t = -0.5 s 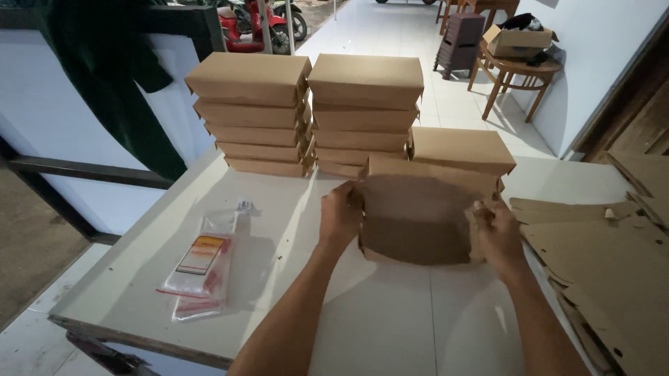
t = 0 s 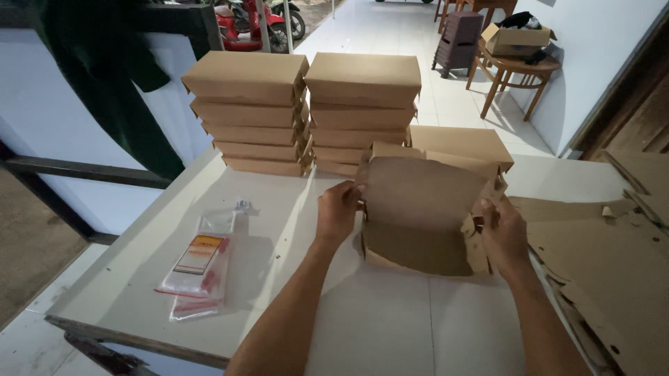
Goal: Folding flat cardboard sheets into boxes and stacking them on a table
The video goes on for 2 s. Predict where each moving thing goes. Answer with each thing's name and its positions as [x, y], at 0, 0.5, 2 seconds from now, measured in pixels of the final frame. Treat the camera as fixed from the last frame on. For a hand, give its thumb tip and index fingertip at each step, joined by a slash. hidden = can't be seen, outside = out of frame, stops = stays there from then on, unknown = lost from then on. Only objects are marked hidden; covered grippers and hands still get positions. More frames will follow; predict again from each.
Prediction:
right hand: [486, 200]/[485, 197] [483, 211]/[483, 223] [474, 219]/[469, 217]

